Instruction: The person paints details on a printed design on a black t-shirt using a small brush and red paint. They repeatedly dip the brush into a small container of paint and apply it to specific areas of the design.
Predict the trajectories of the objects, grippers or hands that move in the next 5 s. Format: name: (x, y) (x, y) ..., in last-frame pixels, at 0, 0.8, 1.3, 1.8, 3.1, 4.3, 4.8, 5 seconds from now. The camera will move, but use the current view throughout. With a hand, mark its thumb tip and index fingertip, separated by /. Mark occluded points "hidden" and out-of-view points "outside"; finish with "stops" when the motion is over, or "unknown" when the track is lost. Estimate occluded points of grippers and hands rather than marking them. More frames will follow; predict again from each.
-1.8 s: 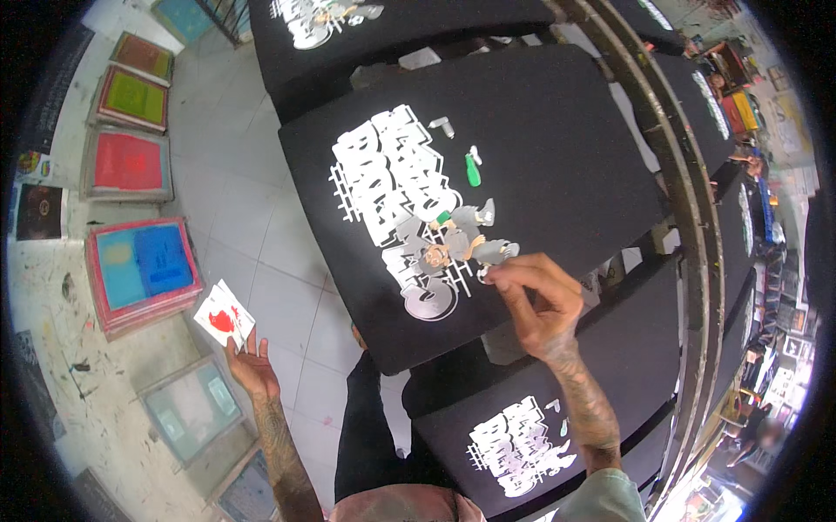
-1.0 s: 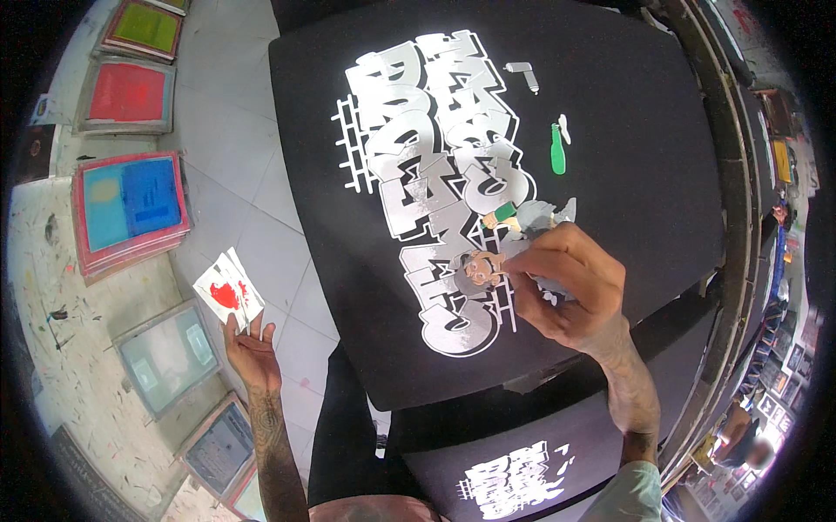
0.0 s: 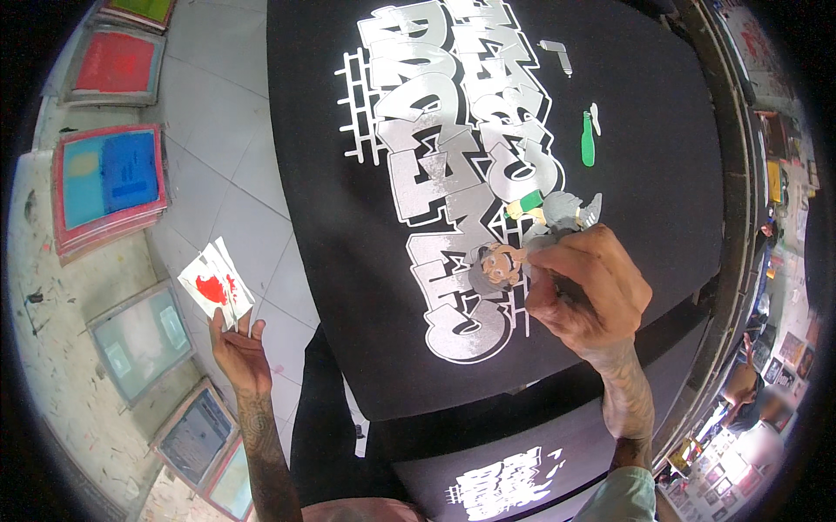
right hand: (533, 273)/(542, 255) (527, 285)/(544, 259) (529, 292)/(544, 260) (538, 286)/(546, 259) (542, 289)/(550, 264) stops

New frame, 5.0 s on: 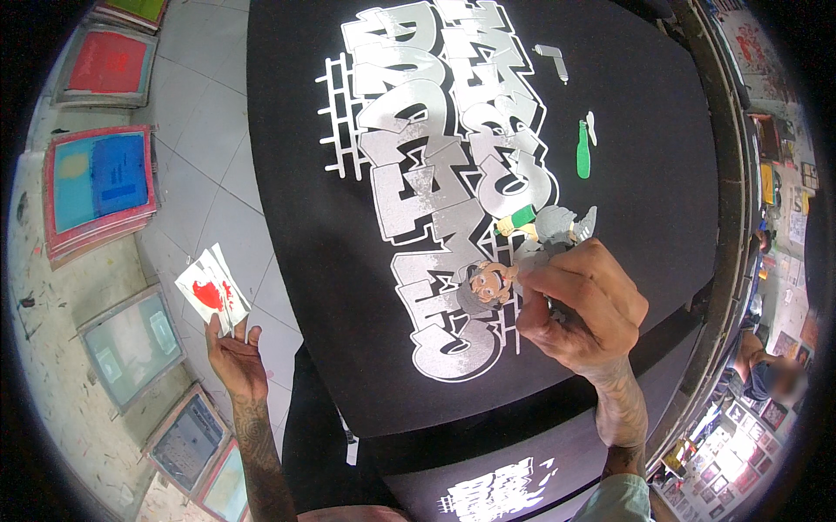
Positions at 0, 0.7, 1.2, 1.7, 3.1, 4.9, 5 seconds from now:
folded white paper with red paint: (213, 291) (212, 292) (212, 292) (213, 292) (214, 292) (213, 376) (200, 375)
thin wooden paint stick: (512, 278) (511, 279) (510, 280) (510, 281) (510, 279) (210, 365) (197, 368)
left hand: (211, 323)/(218, 305) (209, 321)/(216, 304) (210, 321)/(216, 305) (212, 320)/(220, 304) (212, 322)/(219, 304) (176, 398)/(202, 364) (162, 400)/(192, 361)
right hand: (524, 297)/(531, 276) (525, 295)/(532, 279) (524, 295)/(532, 276) (522, 303)/(531, 278) (521, 301)/(531, 277) (247, 377)/(201, 361) (232, 378)/(186, 361)

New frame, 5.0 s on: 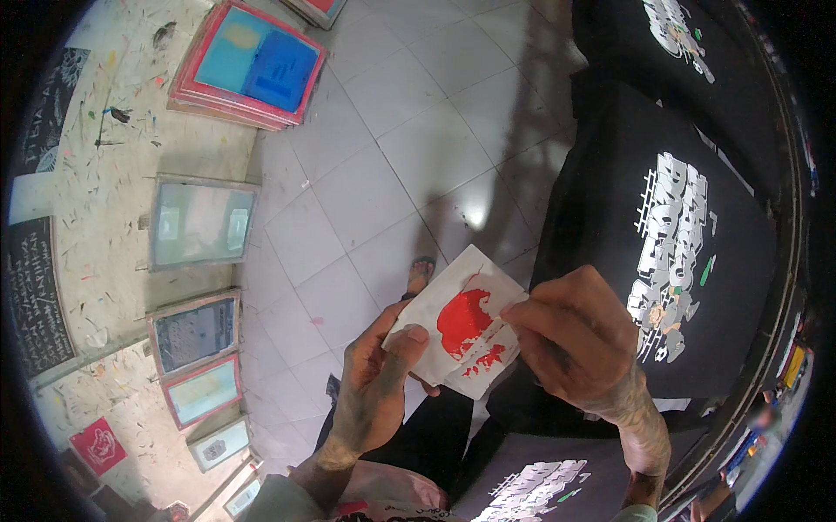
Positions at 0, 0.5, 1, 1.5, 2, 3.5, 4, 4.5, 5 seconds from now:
folded white paper with red paint: (462, 321) (458, 318) (460, 315) (470, 304) (437, 269) (447, 259) (446, 259) (446, 263) (508, 275)
thin wooden paint stick: (498, 317) (486, 316) (498, 311) (573, 313) (672, 326) (645, 324) (648, 323) (646, 325) (585, 314)
left hand: (415, 327)/(427, 302) (415, 336)/(406, 294) (414, 330)/(406, 285) (419, 307)/(431, 283) (406, 291)/(404, 263) (428, 274)/(421, 255) (427, 275)/(422, 257) (427, 278)/(416, 260) (488, 315)/(467, 277)
right hand: (517, 337)/(519, 311) (498, 344)/(510, 316) (504, 338)/(522, 309) (572, 323)/(572, 306) (673, 330)/(675, 324) (639, 342)/(656, 325) (642, 337)/(656, 327) (643, 341)/(657, 327) (589, 337)/(607, 314)

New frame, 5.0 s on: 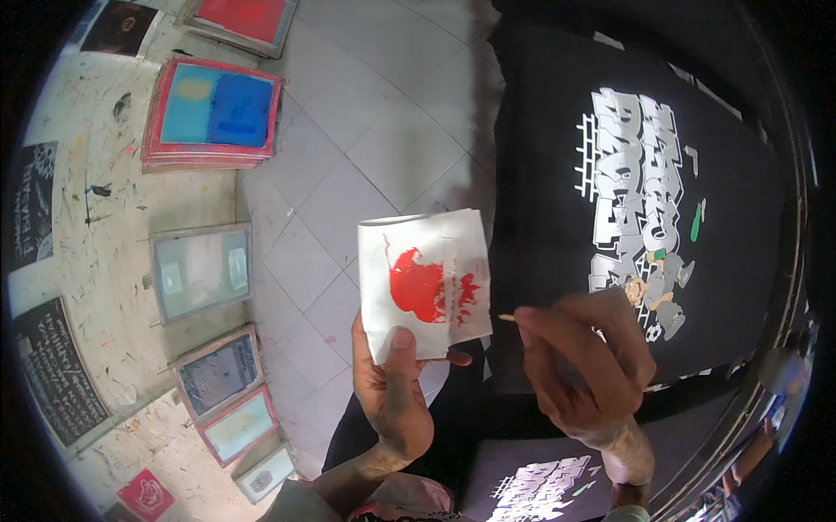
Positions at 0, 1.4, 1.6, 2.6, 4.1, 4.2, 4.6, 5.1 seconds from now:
folded white paper with red paint: (423, 283) (320, 225) (310, 218) (374, 217) (446, 207) stops
thin wooden paint stick: (511, 317) (704, 168) (732, 272) (636, 306) stops
left hand: (393, 333)/(388, 291) (308, 278)/(314, 244) (291, 254)/(308, 229) (371, 271)/(376, 240) (433, 284)/(438, 240) (435, 283)/(440, 240) stops
right hand: (529, 340)/(532, 316) (716, 208)/(700, 189) (736, 289)/(740, 263) (636, 320)/(653, 305) (636, 321)/(652, 307) (635, 322)/(650, 306) (636, 321)/(652, 305) (642, 318)/(649, 304)

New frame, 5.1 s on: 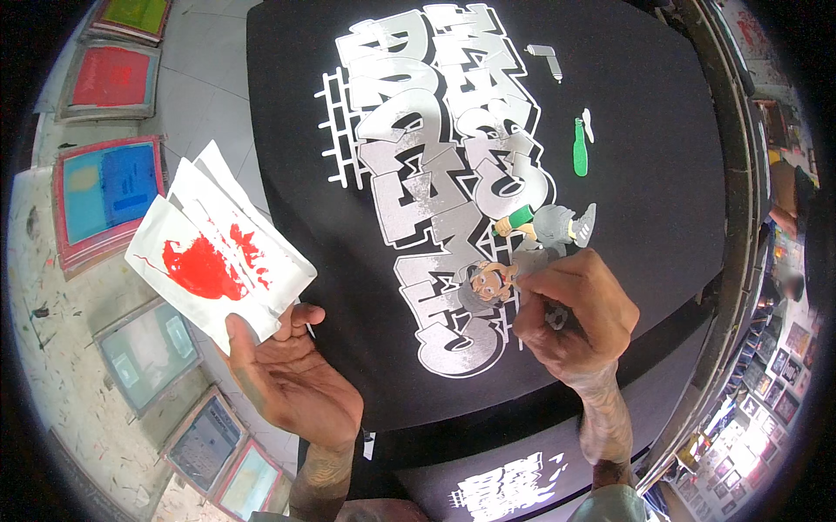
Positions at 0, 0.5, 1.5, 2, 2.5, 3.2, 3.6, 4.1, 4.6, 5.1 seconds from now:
folded white paper with red paint: (218, 253) (220, 251) (231, 254) (219, 263) (213, 275) (218, 281) (217, 282) (219, 281) (249, 259) (250, 220)
thin wooden paint stick: (513, 282) (513, 285) (521, 283) (517, 289) (524, 326) (526, 328) (525, 329) (523, 330) (530, 314) (514, 283)
left hand: (219, 341)/(232, 287) (219, 336)/(230, 285) (238, 347)/(229, 296) (221, 338)/(221, 288) (229, 360)/(219, 312) (227, 368)/(219, 315) (227, 369)/(216, 318) (222, 371)/(220, 312) (252, 321)/(251, 289) (244, 266)/(251, 245)
right hand: (531, 295)/(529, 279) (527, 299)/(533, 283) (541, 302)/(538, 280) (521, 308)/(539, 289) (501, 314)/(524, 303) (502, 313)/(525, 301) (502, 315)/(523, 301) (497, 319)/(521, 305) (517, 305)/(533, 300) (502, 278)/(515, 277)

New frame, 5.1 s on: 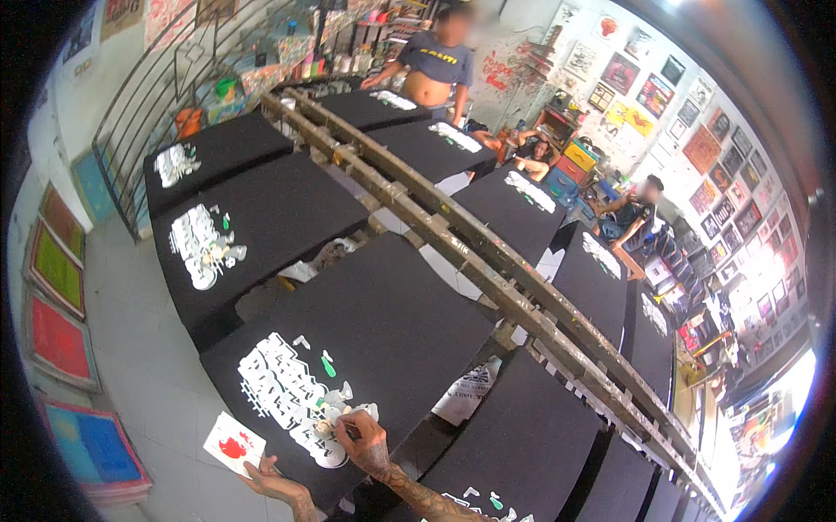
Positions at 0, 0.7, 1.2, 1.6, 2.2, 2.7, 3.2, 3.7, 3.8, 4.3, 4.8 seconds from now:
folded white paper with red paint: (234, 445) (217, 435) (217, 405) (224, 412) stops
left hand: (240, 462)/(238, 460) (224, 455)/(225, 446) (219, 424)/(221, 415) (224, 429)/(224, 418) (222, 440)/(226, 428) (222, 439)/(220, 431) stops
right hand: (338, 423)/(343, 421) (339, 417)/(345, 414) (338, 418)/(344, 415) (341, 426)/(345, 425) (348, 433)/(341, 426) stops

